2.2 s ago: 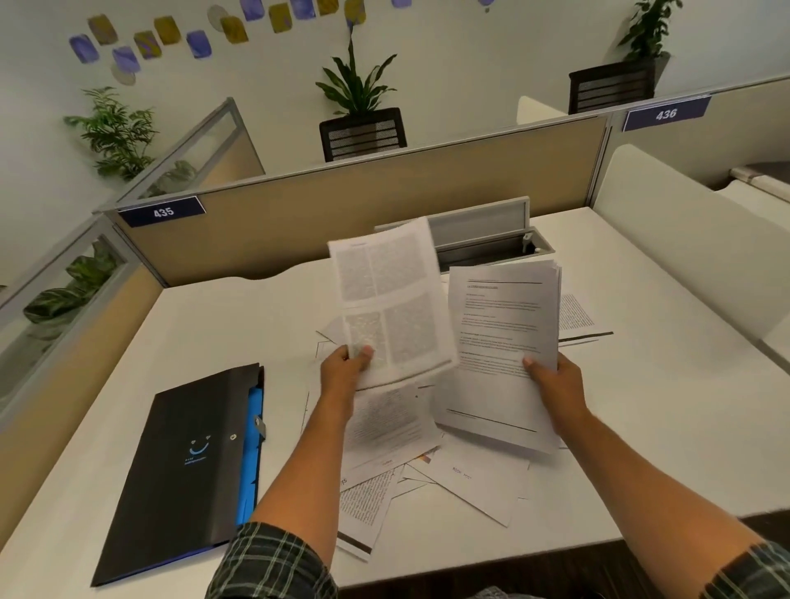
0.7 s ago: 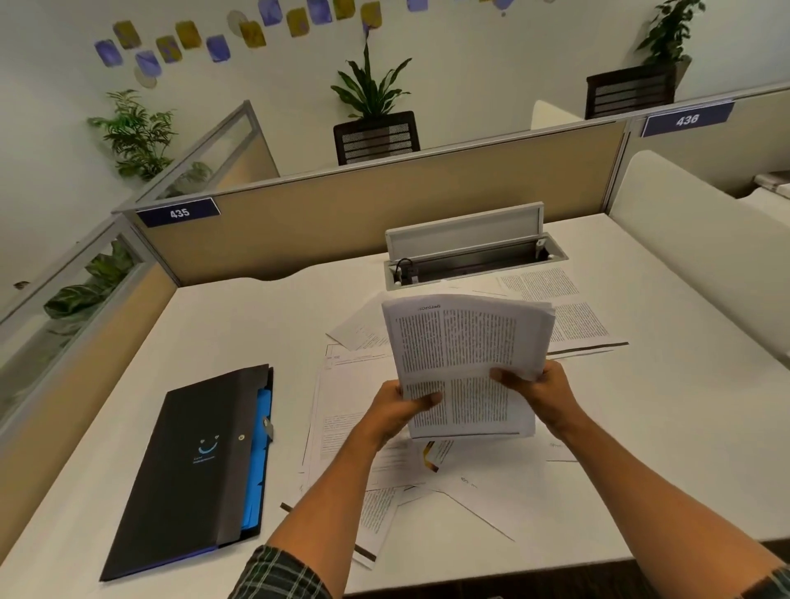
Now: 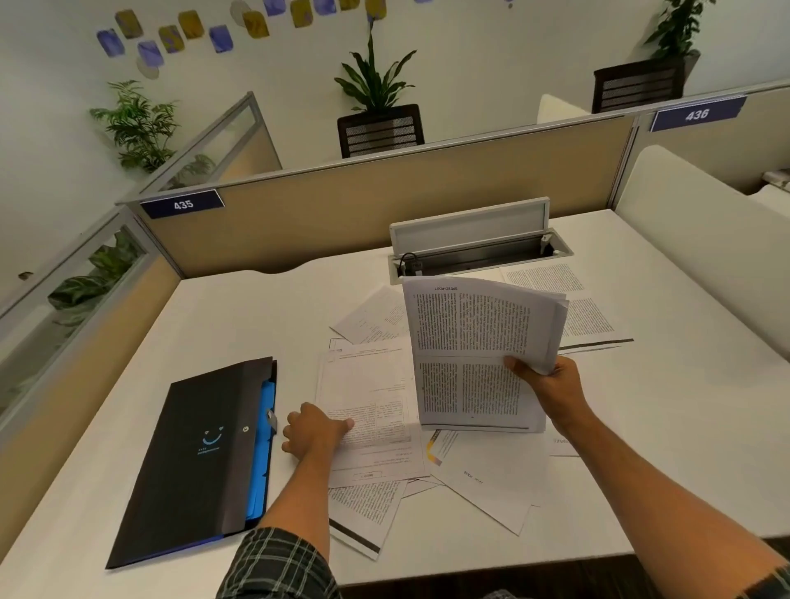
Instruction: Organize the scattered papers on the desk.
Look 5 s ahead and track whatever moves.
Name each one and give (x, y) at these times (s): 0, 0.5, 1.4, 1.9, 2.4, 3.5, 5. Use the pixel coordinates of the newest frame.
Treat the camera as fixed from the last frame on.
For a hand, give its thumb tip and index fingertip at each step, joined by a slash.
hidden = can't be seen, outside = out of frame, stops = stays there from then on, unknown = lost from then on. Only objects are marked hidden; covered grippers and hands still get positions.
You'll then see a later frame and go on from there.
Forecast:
stack of papers: (481, 357) (487, 357) (494, 348) (495, 353) (487, 364) (462, 376) (467, 367)
printed form sheets: (370, 411) (371, 406) (352, 371) (322, 352) (356, 335) (466, 383) (491, 373)
left hand: (354, 425)/(313, 420) (332, 397)/(320, 405) (291, 363)/(298, 364) (259, 369)/(270, 369) (303, 357)/(311, 351) (423, 370)/(424, 375) (446, 394)/(436, 369)
right hand: (512, 359)/(515, 351) (516, 362)/(518, 354) (522, 351)/(522, 349) (522, 350)/(527, 348) (514, 355)/(517, 351) (489, 357)/(490, 359) (498, 374)/(495, 350)

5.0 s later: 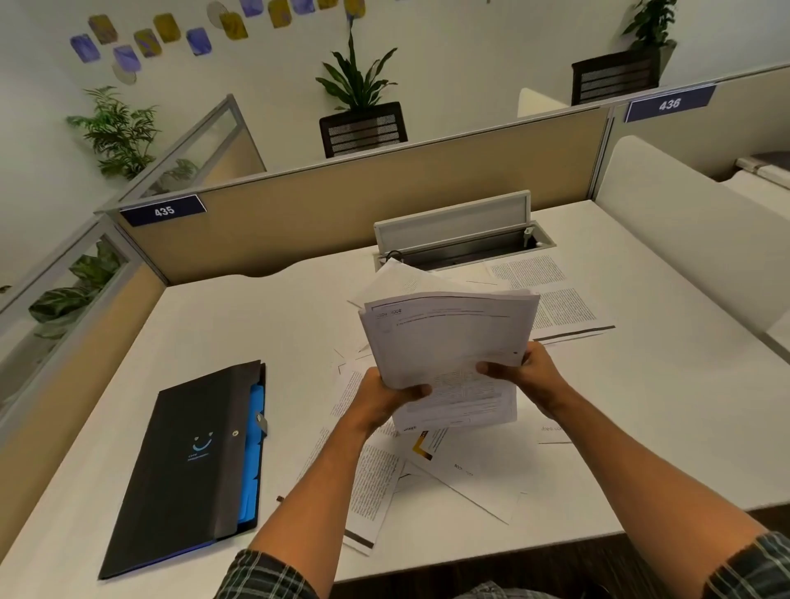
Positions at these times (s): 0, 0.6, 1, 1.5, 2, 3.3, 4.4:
stack of papers: (451, 361) (453, 363) (440, 358) (442, 358) (448, 346) (483, 387) (440, 380)
printed form sheets: (451, 363) (453, 366) (440, 361) (442, 360) (448, 349) (483, 387) hidden
two-column sheet with black bar: (374, 482) (374, 482) (374, 482) (374, 482) (374, 482) (345, 422) (423, 379)
left hand: (432, 388)/(421, 365) (433, 374)/(424, 343) (429, 372)/(417, 350) (427, 372)/(417, 346) (424, 373)/(421, 365) (315, 400)/(296, 398) (399, 370)/(395, 362)
right hand: (480, 366)/(476, 343) (479, 353)/(483, 318) (441, 304)/(460, 250) (435, 311)/(465, 255) (483, 371)/(484, 353) (502, 398)/(506, 389) (460, 372)/(462, 384)

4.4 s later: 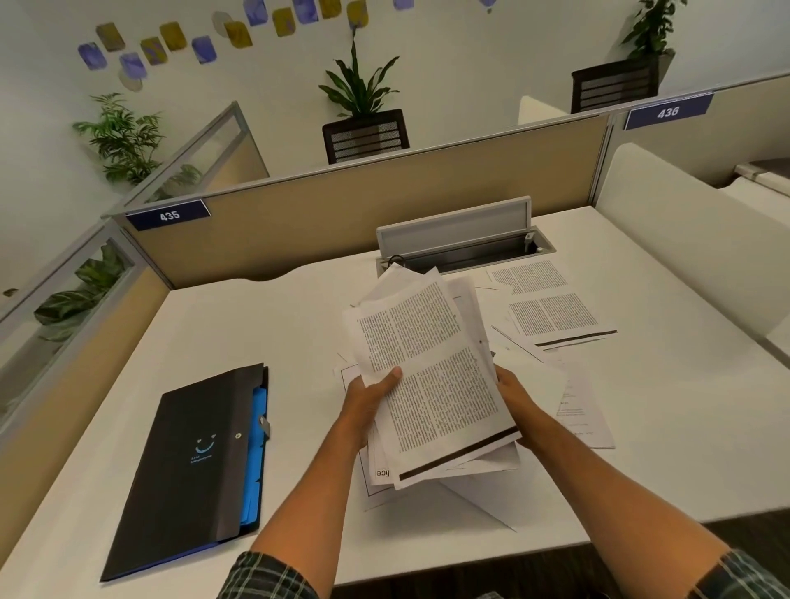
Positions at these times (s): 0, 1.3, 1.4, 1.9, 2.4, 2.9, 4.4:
stack of papers: (442, 383) (422, 413) (424, 420) (430, 435) (420, 417) (427, 425) (456, 362)
two-column sheet with black bar: (428, 377) (416, 404) (418, 414) (425, 428) (416, 413) hidden hidden
sheet with yellow stripe: (506, 488) (506, 488) (506, 488) (500, 416) hidden (408, 398) (397, 332)
left hand: (401, 372)/(397, 365) (395, 418)/(389, 395) (398, 430)/(392, 408) (401, 442)/(394, 422) (394, 425)/(388, 409) (401, 401)/(404, 398) (400, 380)/(390, 376)
right hand: (462, 375)/(463, 387) (528, 407)/(565, 401) (526, 408)/(565, 400) (513, 388)/(531, 385) (500, 328)/(501, 334) (479, 326)/(484, 335) (481, 357)/(485, 360)

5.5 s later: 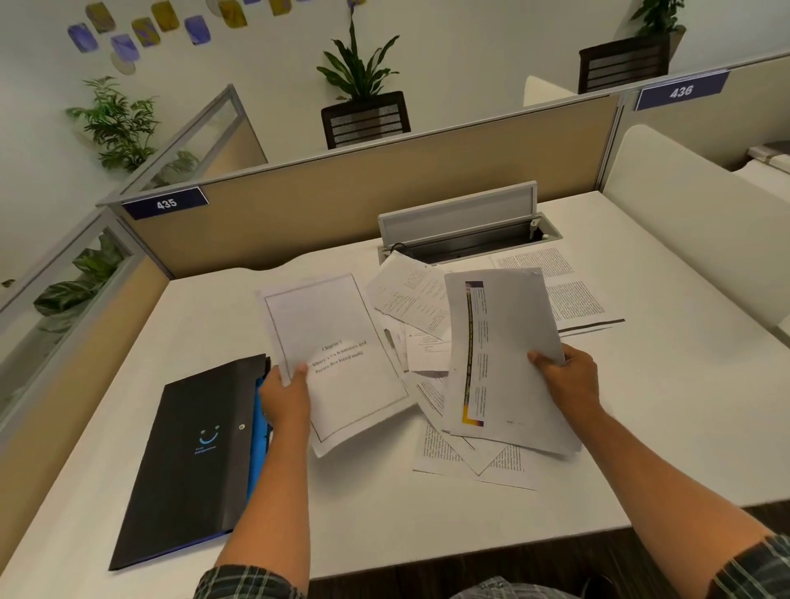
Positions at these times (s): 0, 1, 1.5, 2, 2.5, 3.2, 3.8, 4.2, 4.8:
stack of papers: (506, 362) (448, 366) (437, 378) (430, 398) (435, 402) (440, 425) (422, 416) (425, 403) (461, 400)
bordered chapter title page: (336, 358) (443, 361) (433, 370) (428, 390) (433, 395) (432, 425) (413, 434) (408, 420) hidden
sheet with two photos: hidden hidden hidden (562, 376) (555, 309) (471, 340) (456, 384) (454, 369) (464, 397)
left hand: (304, 365)/(296, 368) (412, 355)/(406, 347) (417, 382)/(405, 366) (411, 397)/(400, 389) (413, 401)/(404, 394) (416, 386)/(406, 376) (405, 378)/(405, 372) (406, 375)/(399, 364) (389, 357)/(423, 366)
right hand: (531, 354)/(537, 355) (494, 321)/(477, 328) (506, 354)/(515, 361) (563, 413)/(614, 403) (560, 317)/(566, 328) (520, 315)/(522, 320) (526, 374)/(534, 383) (523, 366)/(525, 368) (484, 385)/(478, 379)

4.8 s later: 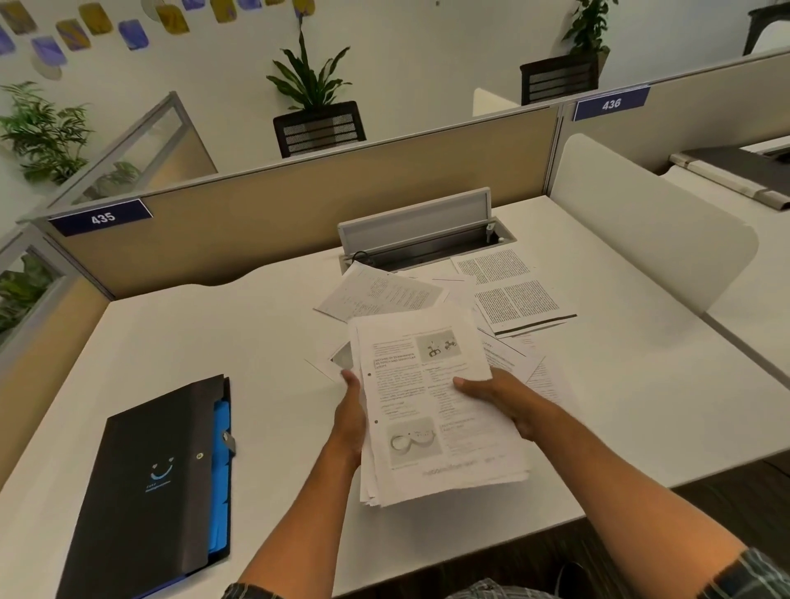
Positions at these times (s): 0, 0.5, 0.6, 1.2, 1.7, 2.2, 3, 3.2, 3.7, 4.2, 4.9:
stack of papers: (432, 405) (421, 401) (416, 402) (401, 409) (412, 411) (423, 433) (443, 394) (446, 395) (421, 392) (406, 389) (404, 399)
sheet with two photos: (434, 401) (423, 399) (418, 399) (404, 406) (412, 409) (430, 449) hidden hidden hidden hidden hidden
hole-punched text sheet: (553, 383) (553, 383) (553, 383) (527, 389) (496, 348) (416, 342) (445, 373) (452, 369) (429, 366) (407, 356) (397, 366)
two-column sheet with black bar: (510, 289) (510, 289) (510, 289) (510, 289) (510, 289) (510, 289) (510, 289) (510, 289) (510, 289) (508, 280) (471, 290)
left hand: (357, 367)/(392, 374) (393, 400)/(386, 388) (388, 399)/(383, 389) (376, 407)/(371, 397) (383, 408)/(379, 397) (385, 401)/(381, 389) (392, 374)/(411, 377) (381, 357)/(403, 364) (393, 390)/(387, 379) (379, 390)/(375, 381) (380, 397)/(376, 389)
right hand: (453, 388)/(447, 382) (515, 382)/(544, 377) (527, 403)/(576, 391) (542, 400)/(559, 403) (486, 313)/(482, 309) (477, 302)/(474, 304) (458, 369)/(453, 352) (457, 365)/(457, 342) (478, 352)/(491, 331) (486, 334)/(501, 326) (451, 322)/(457, 327)

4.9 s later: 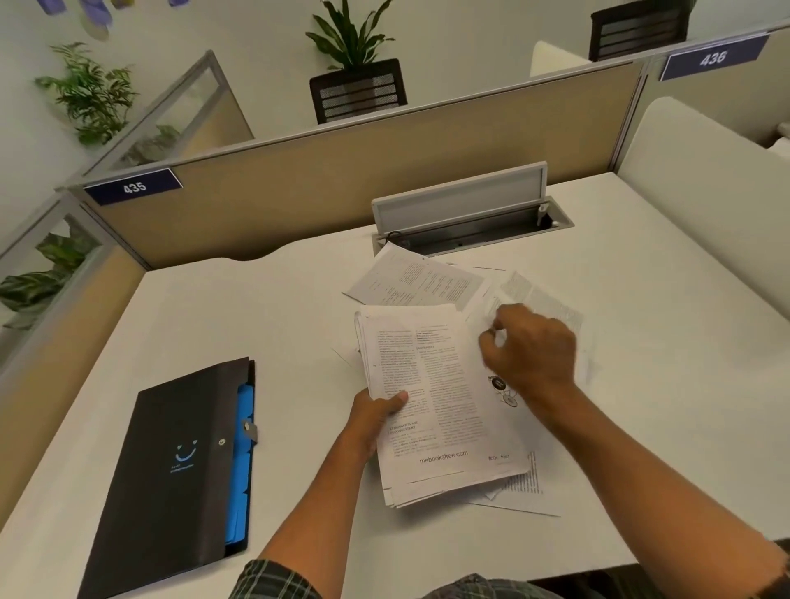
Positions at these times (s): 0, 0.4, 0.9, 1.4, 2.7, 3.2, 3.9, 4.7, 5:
stack of papers: (434, 403) (433, 408) (454, 419) (451, 388) (384, 419) (381, 411) (393, 412) (399, 419) (394, 433)
hole-punched text sheet: (432, 398) (375, 371) hidden hidden hidden hidden hidden hidden hidden
two-column sheet with black bar: (537, 315) (442, 397) (442, 444) (460, 461) (376, 417) (362, 404) (337, 464) hidden hidden
handwritten sheet: (413, 282) (413, 282) (413, 282) (413, 282) (413, 282) (391, 284) (339, 379) (366, 437) (363, 458)
left hand: (408, 399)/(404, 388) (411, 408)/(408, 390) (401, 401)/(411, 427) (426, 405)/(414, 378) (366, 426)/(358, 415) (359, 419)/(353, 408) (364, 394)/(366, 392) (360, 409)/(357, 397) (357, 425)/(350, 409)
right hand: (495, 327)/(502, 333) (414, 474)/(405, 441) (470, 398)/(467, 373) (484, 404)/(483, 372) (441, 355)/(445, 321) (450, 330)/(448, 328) (402, 372)/(409, 340) (419, 358)/(418, 367) (467, 362)/(508, 349)

